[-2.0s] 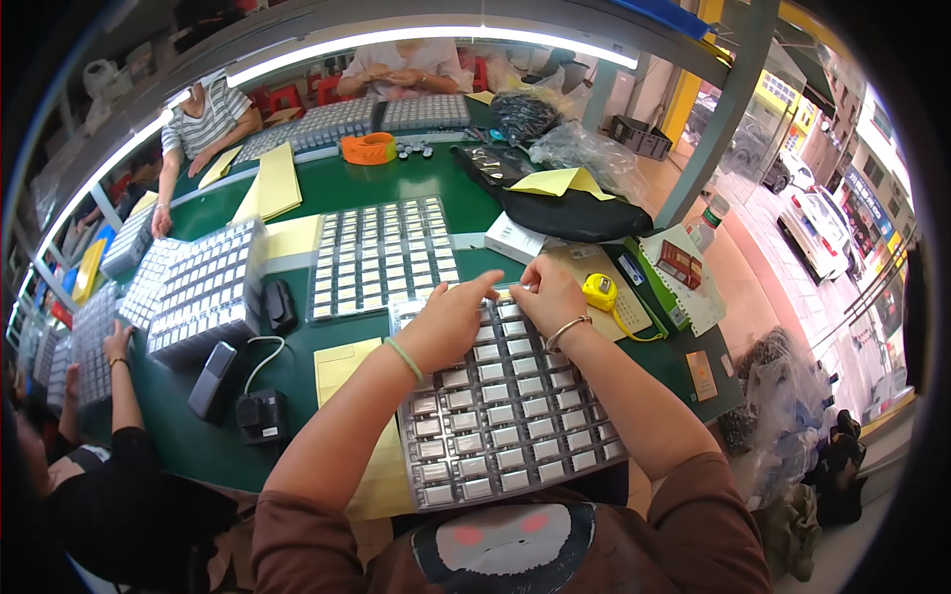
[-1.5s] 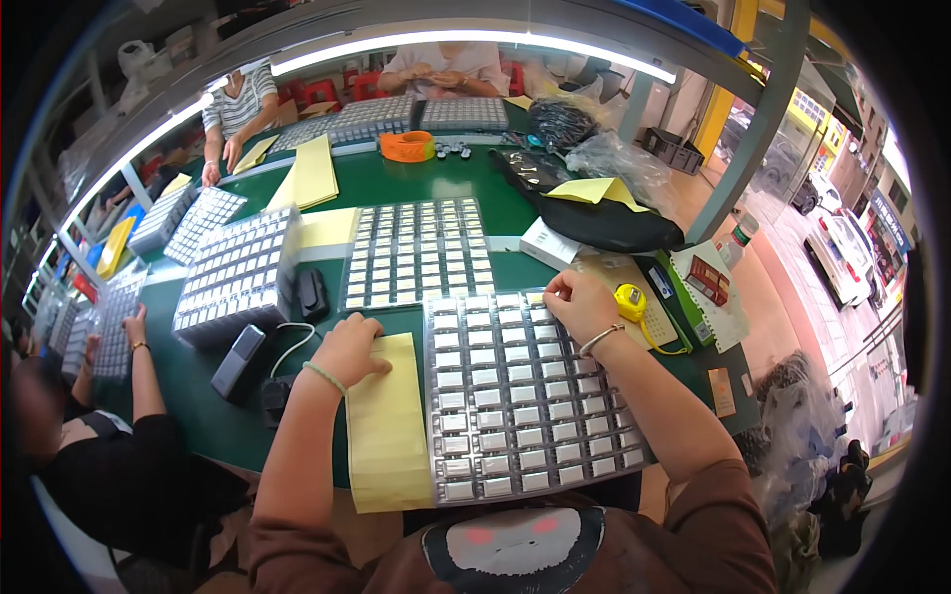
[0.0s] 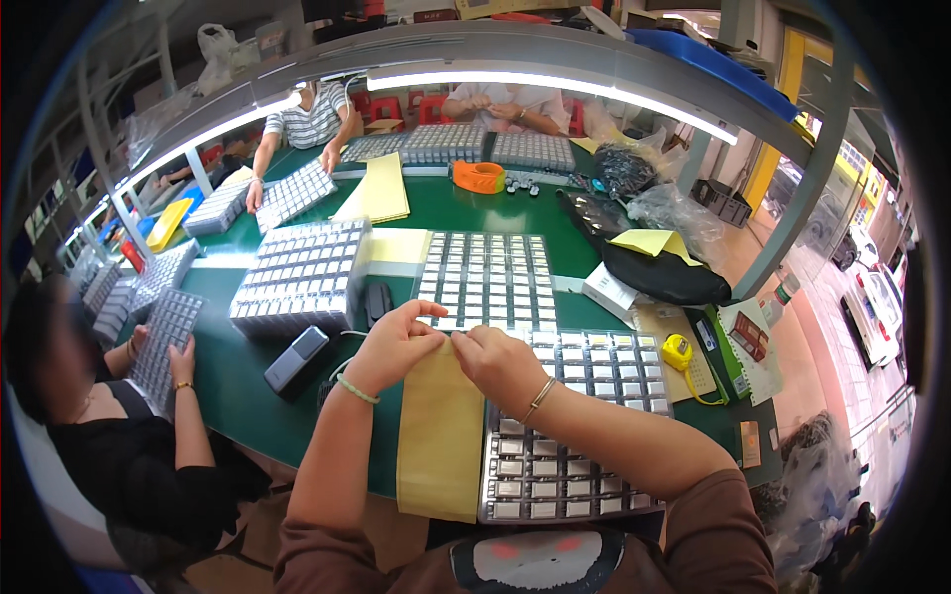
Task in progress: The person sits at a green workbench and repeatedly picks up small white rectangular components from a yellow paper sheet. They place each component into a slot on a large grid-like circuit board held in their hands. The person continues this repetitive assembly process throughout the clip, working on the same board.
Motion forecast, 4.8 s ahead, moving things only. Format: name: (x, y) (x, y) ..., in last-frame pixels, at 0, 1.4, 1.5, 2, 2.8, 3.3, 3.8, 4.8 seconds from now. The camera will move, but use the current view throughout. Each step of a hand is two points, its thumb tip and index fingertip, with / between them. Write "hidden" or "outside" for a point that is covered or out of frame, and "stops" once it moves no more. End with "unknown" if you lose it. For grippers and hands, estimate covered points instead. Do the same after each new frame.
left hand: (438, 339)/(441, 317) (535, 343)/(551, 320) (544, 343)/(562, 314) (546, 349)/(561, 316) (544, 351)/(563, 337) (487, 320)/(499, 293) (425, 371)/(415, 354) (440, 339)/(444, 339)
right hand: (466, 354)/(466, 351) (572, 329)/(581, 338) (571, 331)/(580, 340) (572, 336)/(579, 341) (576, 333)/(595, 332) (580, 336)/(589, 334) (544, 337)/(551, 334) (463, 350)/(467, 347)

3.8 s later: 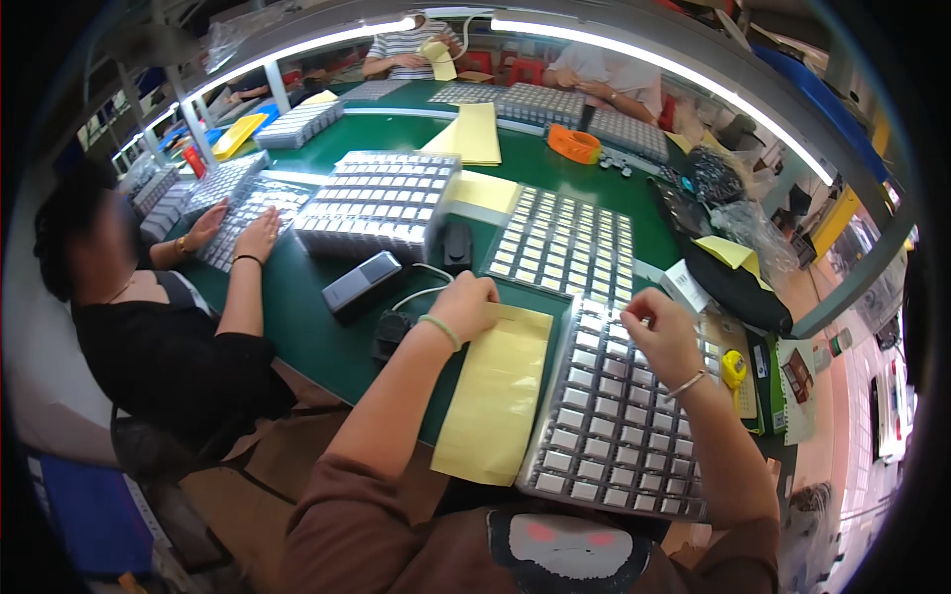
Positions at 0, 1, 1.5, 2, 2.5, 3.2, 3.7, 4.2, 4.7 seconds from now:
left hand: (493, 321)/(486, 301) (521, 291)/(524, 293) (523, 291)/(525, 292) (522, 289)/(524, 292) (514, 310)/(510, 294) (585, 324)/(596, 292) (601, 329)/(617, 296) (602, 328)/(621, 307) (598, 327)/(623, 302)
right hand: (625, 316)/(632, 315) (543, 308)/(548, 306) (542, 302)/(545, 293) (544, 310)/(550, 311) (585, 304)/(593, 305) (626, 308)/(627, 320) (623, 312)/(626, 323) (613, 312)/(626, 327) (613, 313)/(629, 315)

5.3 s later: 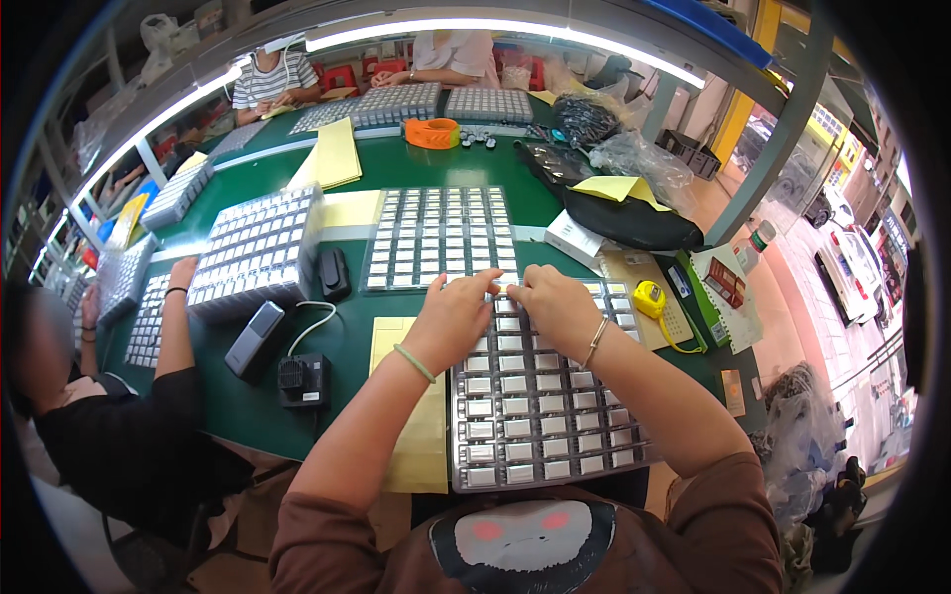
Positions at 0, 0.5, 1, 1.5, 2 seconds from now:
yellow backing paper sheet: (415, 416) (409, 405) (401, 396) stops
left hand: (485, 308)/(496, 273) (398, 347)/(377, 321) (380, 301)/(384, 303) (386, 302)/(389, 305) (390, 303)/(392, 305)
right hand: (530, 302)/(516, 294) (481, 289)/(471, 284) (408, 309)/(402, 297) (405, 305)/(410, 302) (406, 304)/(412, 301)

